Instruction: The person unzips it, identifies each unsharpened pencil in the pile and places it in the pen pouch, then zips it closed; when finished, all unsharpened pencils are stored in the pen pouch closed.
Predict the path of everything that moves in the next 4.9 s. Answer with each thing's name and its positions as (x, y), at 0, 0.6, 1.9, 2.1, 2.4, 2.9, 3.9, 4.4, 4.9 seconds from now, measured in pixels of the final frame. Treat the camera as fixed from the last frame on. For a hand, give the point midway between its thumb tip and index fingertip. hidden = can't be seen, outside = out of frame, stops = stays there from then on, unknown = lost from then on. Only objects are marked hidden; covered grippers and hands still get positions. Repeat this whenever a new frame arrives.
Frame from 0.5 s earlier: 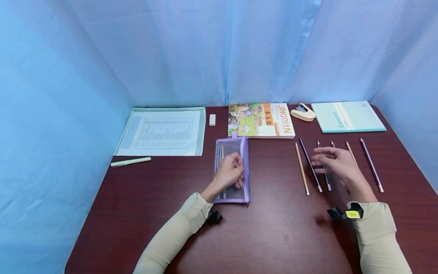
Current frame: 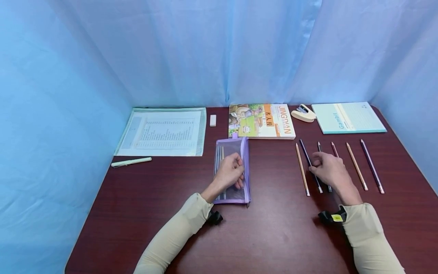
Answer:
dark blue unsharpened pencil: (311, 165) (315, 164) (292, 161) (282, 161) (266, 165) (252, 168) hidden hidden hidden
left hand: (246, 167) (246, 167) (245, 166) (245, 166) (245, 166) (245, 166) (246, 166) (247, 169) (244, 176)
right hand: (313, 161) (317, 160) (292, 157) (282, 158) (266, 162) (253, 162) (257, 149) (249, 138) (259, 143)

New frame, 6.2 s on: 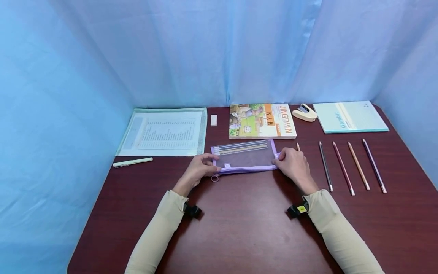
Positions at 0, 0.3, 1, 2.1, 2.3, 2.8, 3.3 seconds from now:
right hand: (279, 161) (281, 159) (216, 186) (237, 172) (246, 171) (263, 170) (280, 168)

